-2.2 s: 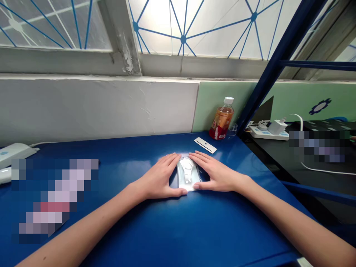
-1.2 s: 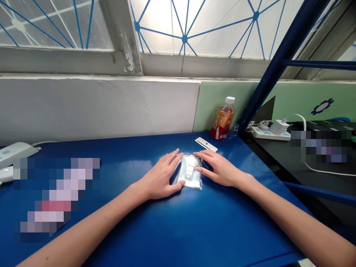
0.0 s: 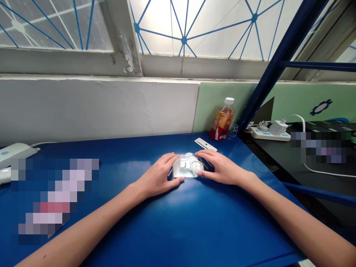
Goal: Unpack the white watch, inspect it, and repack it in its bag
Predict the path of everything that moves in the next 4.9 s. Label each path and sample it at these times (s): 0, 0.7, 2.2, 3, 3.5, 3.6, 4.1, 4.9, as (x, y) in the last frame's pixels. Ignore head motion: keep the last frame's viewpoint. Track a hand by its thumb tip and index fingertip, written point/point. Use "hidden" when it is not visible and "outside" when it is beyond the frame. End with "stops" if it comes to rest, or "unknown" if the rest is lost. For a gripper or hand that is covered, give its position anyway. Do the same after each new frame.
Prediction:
left hand: (183, 179)/(181, 158) (181, 173)/(184, 161) (184, 180)/(185, 161) stops
right hand: (198, 175)/(194, 157) (199, 173)/(192, 158) (195, 173)/(191, 161) (201, 168)/(187, 163) (201, 167)/(189, 156) (201, 167)/(189, 156) (201, 168)/(188, 162) (209, 166)/(196, 165)

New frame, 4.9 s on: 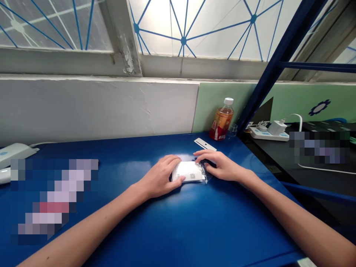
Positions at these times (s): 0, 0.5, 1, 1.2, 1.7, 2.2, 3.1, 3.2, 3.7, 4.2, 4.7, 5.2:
white wristwatch: hidden hidden hidden hidden hidden hidden hidden (201, 163) (199, 160) (211, 150) (216, 153) (213, 155)
left hand: (183, 178)/(184, 164) (184, 182)/(184, 162) (185, 178)/(184, 164) (184, 177)/(184, 164) (183, 175)/(185, 164) (183, 175)/(186, 163) (182, 176)/(187, 162) (183, 177)/(187, 162) (182, 174)/(187, 158) (183, 177)/(186, 162) (183, 179)/(187, 163) (197, 190)/(202, 171)
right hand: (208, 166)/(195, 164) (203, 169)/(199, 170) (199, 172)/(196, 167) (198, 174)/(194, 166) (198, 170)/(196, 171) (203, 169)/(199, 166) (201, 173)/(199, 162) (198, 174)/(195, 162) (202, 161)/(197, 160) (203, 153)/(209, 155) (213, 143)/(208, 146) (214, 144)/(204, 138)

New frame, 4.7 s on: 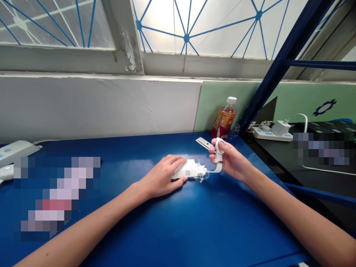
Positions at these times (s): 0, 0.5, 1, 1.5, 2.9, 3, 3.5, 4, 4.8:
white wristwatch: (219, 153) (215, 155) (216, 154) (220, 153) (192, 150) (190, 149) (189, 148) stops
clear plastic bag with white backing: (190, 170) (189, 170) (190, 174) (191, 173) (180, 162) stops
left hand: (185, 178)/(189, 163) (200, 190)/(204, 171) (189, 183)/(192, 160) (192, 172)/(191, 161) (197, 159)/(205, 168) (194, 156)/(203, 163) (196, 156)/(204, 170) (191, 158)/(204, 169) (191, 158)/(200, 168)
right hand: (216, 142)/(210, 145) (216, 143)/(206, 137) (217, 142)/(208, 135) (222, 139)/(211, 136) (193, 131)/(177, 127) (195, 127)/(176, 128) (185, 133)/(172, 133) (189, 126)/(169, 135) (190, 132)/(171, 137)

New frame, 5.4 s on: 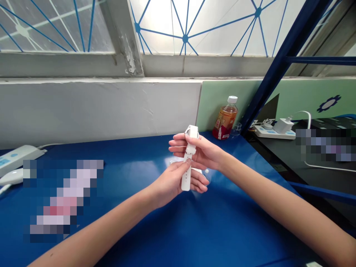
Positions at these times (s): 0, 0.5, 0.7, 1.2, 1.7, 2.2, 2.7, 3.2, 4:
white wristwatch: (190, 148) (193, 148) (192, 148) (191, 148) (191, 148) (191, 148) (198, 141) (192, 144) (189, 151)
left hand: (194, 159)/(205, 171) (200, 164)/(206, 169) (199, 164)/(207, 170) (198, 163)/(208, 171) (198, 163)/(207, 171) (198, 161)/(206, 171) (184, 150)/(201, 165) (186, 152)/(195, 152) (201, 164)/(203, 167)
right hand: (184, 136)/(176, 137) (188, 132)/(175, 131) (192, 126)/(172, 135) (192, 126)/(172, 140) (191, 126)/(171, 140) (190, 128)/(171, 140) (203, 119)/(193, 123) (194, 122)/(185, 133) (190, 127)/(174, 140)

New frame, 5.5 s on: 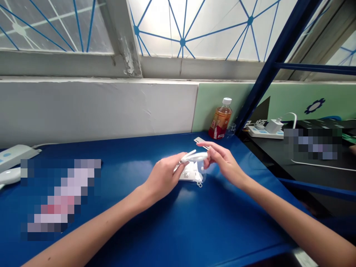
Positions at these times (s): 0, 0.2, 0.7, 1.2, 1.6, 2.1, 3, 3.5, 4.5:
white wristwatch: (194, 156) (195, 163) (203, 160) (201, 164) (198, 166) (196, 167) hidden hidden hidden
left hand: (188, 163)/(192, 159) (187, 168)/(194, 160) (190, 183)/(191, 163) (191, 179)/(190, 163) stops
right hand: (207, 147)/(197, 144) (202, 159)/(195, 161) (207, 157)/(203, 158) (204, 162)/(200, 162) (206, 168)/(199, 165) (204, 172)/(197, 169) (207, 171)/(196, 166) (201, 179)/(194, 157) (200, 174)/(193, 163)

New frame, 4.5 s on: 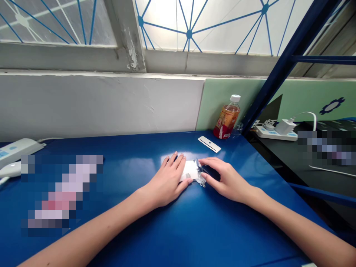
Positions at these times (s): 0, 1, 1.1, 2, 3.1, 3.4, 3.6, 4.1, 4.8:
white wristwatch: hidden hidden hidden hidden (208, 161) (201, 169) (199, 172) (196, 171) (192, 169)
clear plastic bag with white backing: (190, 171) (189, 171) (190, 171) (190, 171) (204, 166) (203, 178) (201, 181) (197, 177) (193, 175)
left hand: (193, 181)/(189, 160) (192, 180)/(188, 161) (193, 180)/(189, 161) (193, 180)/(189, 161) (187, 176)/(188, 155) (195, 191)/(194, 153) (197, 201)/(197, 162) (194, 194)/(192, 159) (188, 193)/(186, 157)
right hand: (203, 175)/(197, 163) (200, 183)/(192, 168) (199, 183)/(192, 168) (203, 181)/(193, 163) (217, 151)/(215, 156) (207, 156)/(204, 161) (206, 158)/(202, 161) (205, 193)/(196, 156) (200, 191)/(195, 155)

